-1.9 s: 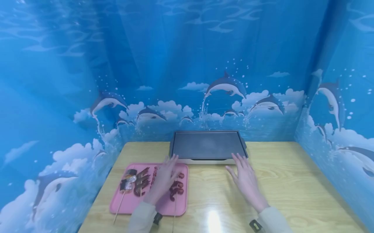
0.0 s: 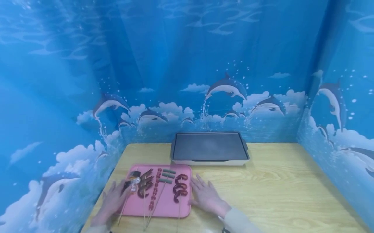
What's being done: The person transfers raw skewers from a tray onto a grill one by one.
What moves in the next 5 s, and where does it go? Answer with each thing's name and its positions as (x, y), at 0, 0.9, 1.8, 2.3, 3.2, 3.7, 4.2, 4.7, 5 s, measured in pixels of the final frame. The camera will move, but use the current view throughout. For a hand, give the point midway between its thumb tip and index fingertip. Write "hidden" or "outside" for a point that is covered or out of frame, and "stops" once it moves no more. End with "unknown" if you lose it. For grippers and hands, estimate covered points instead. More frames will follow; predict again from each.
pink tray: (157, 191) (169, 192) (183, 192) (193, 192) (210, 192) stops
silver and orange fish skewer: (133, 183) (133, 183) (133, 183) (133, 183) (133, 183) (133, 183) (181, 187) stops
left hand: (127, 183) (138, 185) (151, 185) (158, 187) (174, 188) (175, 191) (183, 207) stops

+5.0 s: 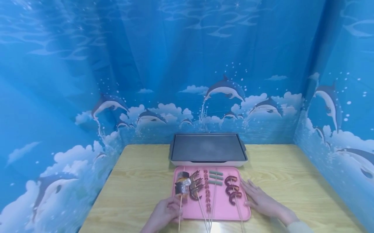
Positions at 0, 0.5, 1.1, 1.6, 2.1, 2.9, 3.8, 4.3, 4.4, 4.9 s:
silver and orange fish skewer: (182, 186) (181, 167) (181, 152) (181, 148) stops
brown shrimp skewer: (196, 187) (196, 187) (196, 187) (196, 187) (196, 187) (196, 187) (195, 186) (195, 187) (195, 186) (198, 178)
left hand: (182, 209) (180, 186) (181, 166) (181, 161) (178, 163) (188, 178) (201, 207) (200, 207) (200, 208) (200, 200)

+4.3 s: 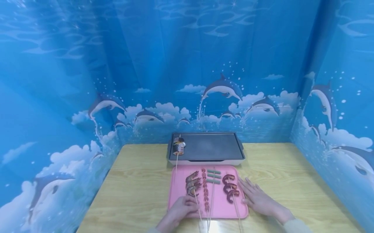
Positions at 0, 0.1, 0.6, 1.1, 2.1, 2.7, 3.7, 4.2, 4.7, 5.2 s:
brown shrimp skewer: (193, 186) (193, 185) (196, 177) (194, 159) (195, 147) stops
left hand: (198, 206) (198, 207) (198, 199) (196, 179) (195, 159) (193, 161) (172, 157) (171, 176) unknown
right hand: (240, 191) (240, 191) (239, 191) (239, 191) (240, 191) (239, 191) (239, 190) (239, 191) (234, 182) (207, 205)

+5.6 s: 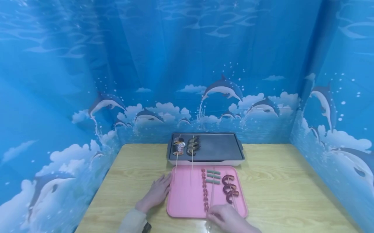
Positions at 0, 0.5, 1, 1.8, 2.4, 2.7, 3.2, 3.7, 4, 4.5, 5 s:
thin red meat skewer: (205, 192) (205, 192) (205, 189) (210, 189) (214, 160) (210, 153) (207, 150) stops
right hand: (206, 219) (206, 223) (205, 220) (214, 219) (215, 184) (210, 174) (208, 166) (205, 166) (210, 165) (220, 180) (217, 201)

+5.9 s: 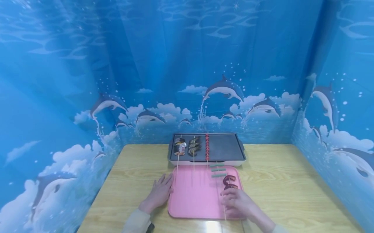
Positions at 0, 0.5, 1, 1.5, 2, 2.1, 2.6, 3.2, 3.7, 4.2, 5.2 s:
green vegetable skewer: (219, 172) (219, 171) (222, 158) (217, 143) stops
dark red curled tentacle skewer: (231, 186) (231, 186) (231, 186) (231, 186) (231, 186) (231, 186) (231, 186) (231, 186) (230, 188) (231, 188) (238, 164)
right hand: (221, 199) (222, 199) (223, 180) (218, 161) (219, 159) (220, 160) (228, 157) (236, 186) (236, 203) (235, 206) (242, 181)

